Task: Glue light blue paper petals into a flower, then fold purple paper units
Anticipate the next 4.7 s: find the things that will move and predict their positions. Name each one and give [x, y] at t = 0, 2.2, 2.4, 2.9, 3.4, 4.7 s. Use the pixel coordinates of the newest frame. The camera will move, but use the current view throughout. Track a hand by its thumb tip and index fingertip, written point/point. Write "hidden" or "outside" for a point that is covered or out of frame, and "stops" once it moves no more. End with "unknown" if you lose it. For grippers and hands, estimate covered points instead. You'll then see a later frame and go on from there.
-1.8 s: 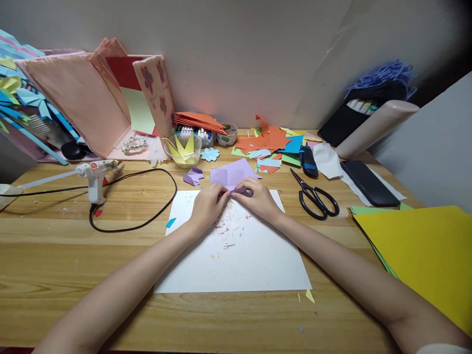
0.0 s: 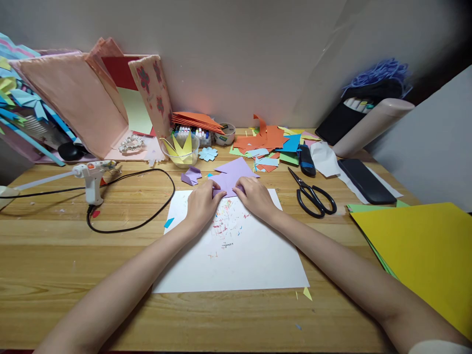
purple paper square: [227, 185] [230, 184] [230, 184] [229, 184] [233, 192] [230, 203]
left hand: [224, 192]/[218, 190] [220, 196]/[231, 196] [226, 197]/[231, 195] [229, 195]/[227, 196] [224, 188]/[226, 190] [224, 192]/[227, 190]
right hand: [235, 189]/[237, 190] [250, 189]/[249, 198] [251, 190]/[248, 198] [239, 194]/[237, 193] [242, 188]/[245, 191] [239, 192]/[232, 190]

